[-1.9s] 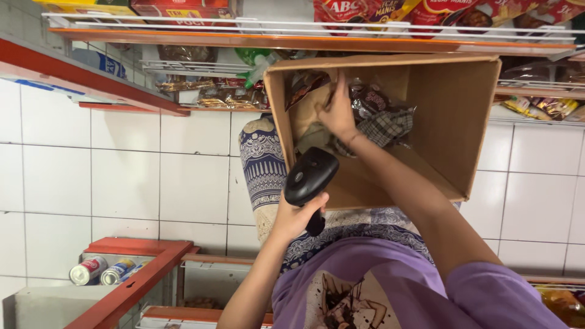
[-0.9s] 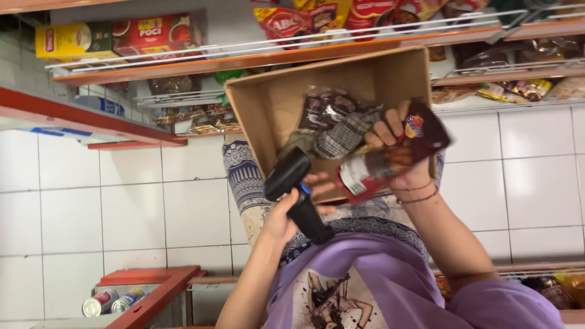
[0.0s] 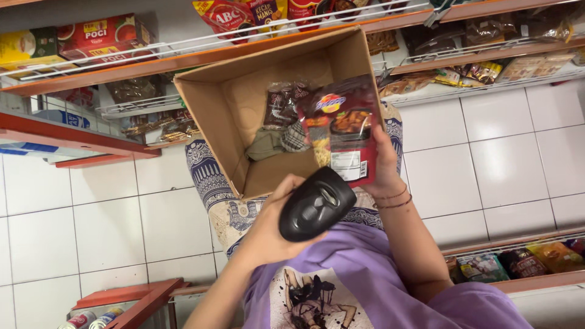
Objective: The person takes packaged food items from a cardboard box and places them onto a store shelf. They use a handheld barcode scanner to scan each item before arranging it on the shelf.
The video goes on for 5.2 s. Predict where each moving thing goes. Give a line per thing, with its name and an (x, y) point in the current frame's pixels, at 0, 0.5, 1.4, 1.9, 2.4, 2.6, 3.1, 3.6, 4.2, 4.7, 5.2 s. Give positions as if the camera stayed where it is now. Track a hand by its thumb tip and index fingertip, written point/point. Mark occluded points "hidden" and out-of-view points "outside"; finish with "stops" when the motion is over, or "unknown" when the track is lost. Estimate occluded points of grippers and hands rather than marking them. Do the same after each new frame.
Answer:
black handheld barcode scanner: (316, 205) (322, 215) (315, 158) (229, 122) (115, 70) (114, 61) (116, 48) (120, 86) (263, 163) (258, 167) (270, 169)
dark red Sedaap sauce pouch: (341, 133) (328, 144) (324, 121) (301, 95) (192, 35) (192, 35) (187, 28) (174, 38) stops
brown Safari chocolate packet: (294, 99) (294, 99) (294, 99) (294, 99) (294, 99) (294, 99) (294, 99) (294, 99) (294, 99) (298, 111) (296, 111)
gray plaid cloth: (294, 137) (294, 137) (294, 137) (294, 137) (294, 137) (294, 137) (294, 137) (294, 137) (296, 139) (241, 114) (241, 114)
left hand: (318, 236)/(317, 200) (298, 241)/(305, 204) (313, 194)/(313, 133) (249, 161)/(236, 99) (159, 100)/(143, 78) (154, 87)/(141, 66) (150, 74)/(133, 52) (164, 111)/(153, 98) (284, 178)/(283, 179) (275, 178)/(277, 171) (280, 179)/(283, 180)
right hand: (379, 123)/(339, 110) (360, 131)/(325, 143) (324, 148)/(328, 107) (287, 104)/(295, 82) (197, 41)/(198, 20) (194, 33)/(191, 16) (195, 17)/(187, 2) (241, 95)/(242, 88) (311, 134)/(310, 130) (297, 122)/(295, 89) (309, 119)/(309, 110)

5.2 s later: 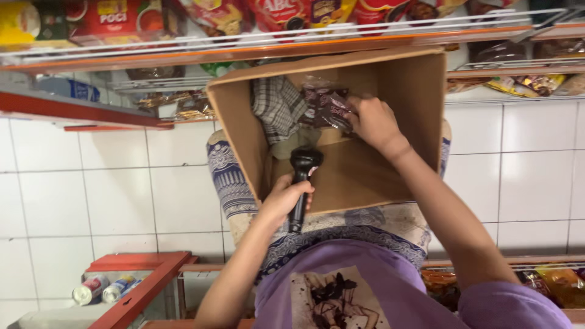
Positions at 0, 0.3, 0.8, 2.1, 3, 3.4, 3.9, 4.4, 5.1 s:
black handheld barcode scanner: (303, 174) (335, 160) (341, 148) stops
brown Safari chocolate packet: (336, 108) (426, 143) (439, 221) hidden (381, 180) (369, 175) (401, 153) (414, 157) (394, 163)
olive green cloth: (292, 142) (292, 142) (272, 154) (399, 206) (333, 215) (289, 170) (308, 148) (294, 144) (294, 144)
gray plaid cloth: (279, 108) (279, 108) (279, 108) (279, 108) (279, 108) (279, 108) (279, 108) (271, 98) (404, 144)
left hand: (311, 184)/(312, 183) (337, 172)/(325, 157) (302, 154)/(297, 150) (398, 268)/(410, 214) (320, 244)/(331, 217) (277, 185)/(288, 165) (322, 154)/(304, 147) (276, 109)/(283, 88) (388, 186)/(372, 137)
right hand: (349, 118)/(350, 108) (464, 145)/(452, 128) (457, 192)/(444, 184) (414, 198)/(373, 159) (432, 172)/(380, 138) (382, 172)/(360, 159) (394, 159)/(365, 157) (418, 162)/(387, 159) (411, 163)/(381, 140)

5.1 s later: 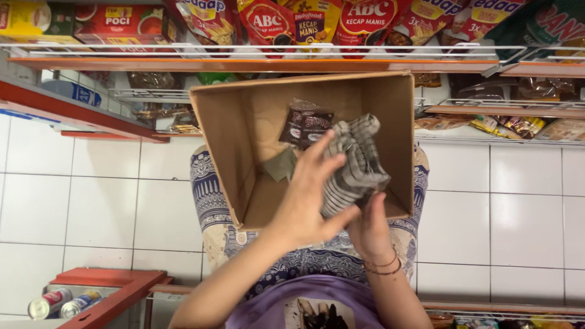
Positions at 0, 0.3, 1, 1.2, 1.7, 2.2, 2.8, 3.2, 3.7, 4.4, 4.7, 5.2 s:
black handheld barcode scanner: (316, 174) (316, 174) (316, 174) (316, 174) (316, 174) (316, 174) (317, 177) (322, 164) (353, 226) (363, 237) (426, 197) (570, 33)
brown Safari chocolate packet: (367, 190) (344, 191) (347, 173) (311, 199) (325, 213) (398, 176) (420, 192) (422, 185) (437, 179) (449, 177) (449, 129) (567, 23)
gray plaid cloth: (352, 164) (314, 151) (269, 196) (268, 183) (299, 177) (286, 193) (262, 145) stops
left hand: (352, 209)/(340, 161) (332, 189)/(338, 158) (270, 192)/(268, 170) (248, 191)/(270, 155) (312, 217)/(315, 184) (302, 211)/(316, 201) (336, 180)/(314, 161) (325, 173)/(311, 135) (343, 260)/(340, 226) (368, 267)/(367, 236) (405, 234)/(417, 185) (479, 118)/(532, 32)
right hand: (382, 191)/(358, 167) (366, 191)/(344, 161) (351, 181)/(349, 157) (312, 209)/(313, 178) (333, 230)/(324, 176) (439, 189)/(400, 145) (449, 200)/(427, 175) (418, 200)/(416, 179) (430, 199)/(419, 164) (484, 190)/(432, 147) (435, 164)/(475, 118) (561, 61)/outside

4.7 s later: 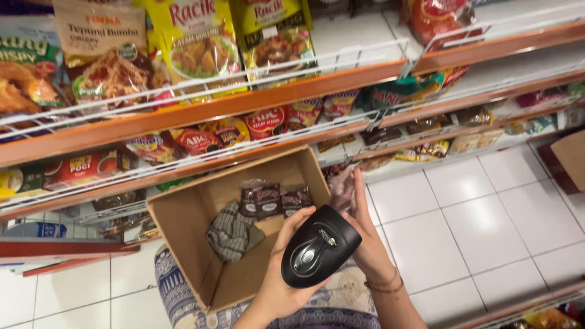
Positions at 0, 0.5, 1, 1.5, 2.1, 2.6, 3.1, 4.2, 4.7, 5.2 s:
black handheld barcode scanner: (319, 247) (320, 153) (281, 71) (279, 78) (257, 152) (230, 248) (210, 268) (241, 292) (291, 307) (307, 321)
brown Safari chocolate packet: (342, 187) (365, 119) (352, 26) (338, 46) (332, 40) stops
brown Safari chocolate packet: (267, 199) (267, 199) (267, 199) (267, 199) (267, 199) (267, 199) (274, 212) (307, 241) (361, 242) (358, 242)
left hand: (331, 276)/(325, 237) (322, 192)/(324, 145) (296, 104)/(286, 75) (292, 112)/(284, 87) (283, 184)/(266, 148) (256, 259)/(254, 261) (238, 278)/(235, 271) (266, 315)/(272, 265) (310, 323)/(302, 293) outside/(315, 299)
right hand: (341, 215)/(357, 174) (375, 135)/(389, 112) (372, 38)/(384, 12) (361, 51)/(366, 26) (362, 90)/(367, 70) (288, 232)/(284, 219) (281, 204)/(275, 192) (350, 233)/(304, 198) (402, 253)/(347, 208) (384, 241)/(351, 200)

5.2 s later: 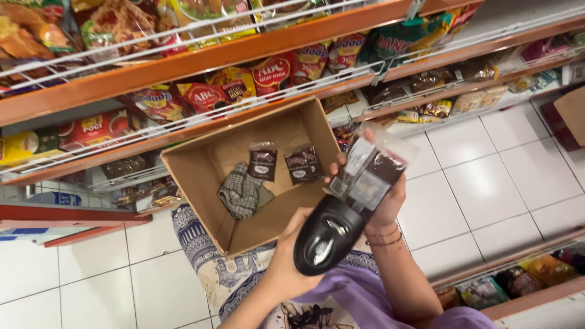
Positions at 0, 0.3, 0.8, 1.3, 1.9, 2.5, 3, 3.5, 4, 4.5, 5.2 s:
black handheld barcode scanner: (329, 235) (339, 213) (311, 166) (337, 79) (329, 17) (329, 38) (263, 160) (234, 234) (237, 235) (246, 233) (235, 223)
brown Safari chocolate packet: (372, 172) (330, 164) (341, 135) (361, 27) outside outside outside stops
brown Safari chocolate packet: (262, 162) (262, 162) (262, 162) (262, 162) (262, 162) (262, 162) (262, 162) (262, 162) (265, 174) (265, 174) (271, 183)
left hand: (335, 258)/(333, 224) (343, 235)/(341, 187) (332, 192)/(323, 162) (354, 111)/(328, 44) (349, 47)/outside (333, 68)/(332, 28) (281, 176)/(271, 164) (250, 241)/(251, 242) (251, 245)/(251, 246) (257, 245)/(257, 244) (246, 235)/(246, 213)
right hand: (399, 167)/(364, 134) (344, 174)/(344, 146) (351, 173)/(346, 152) (387, 57)/(391, 35) outside outside (353, 92)/(354, 73) (282, 206)/(278, 197) (279, 172)/(278, 151) (275, 163)/(275, 161) (297, 165)/(299, 164)

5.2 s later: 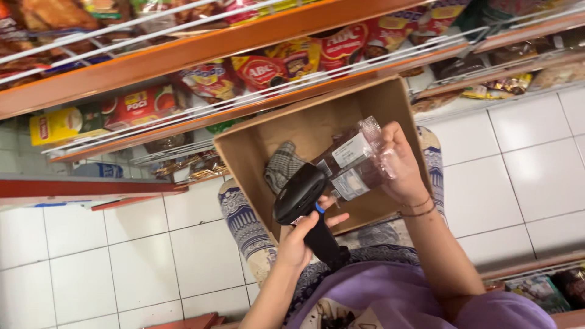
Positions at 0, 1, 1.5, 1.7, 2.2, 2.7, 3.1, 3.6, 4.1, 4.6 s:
black handheld barcode scanner: (304, 201) (415, 225) (457, 211) (443, 169) (488, 91) outside outside outside outside outside
brown Safari chocolate packet: (355, 163) (504, 149) (473, 129) (494, 121) outside outside outside outside stops
left hand: (317, 215)/(316, 192) (417, 245)/(418, 219) (458, 230)/(465, 184) (475, 189)/(443, 123) (487, 114)/(507, 52) (487, 36)/outside (477, 19)/outside (474, 39)/outside (458, 45)/outside (463, 44)/outside
right hand: (386, 144)/(385, 143) (546, 182)/(468, 127) (463, 149)/(509, 109) (472, 146)/(553, 111) outside outside outside outside outside outside

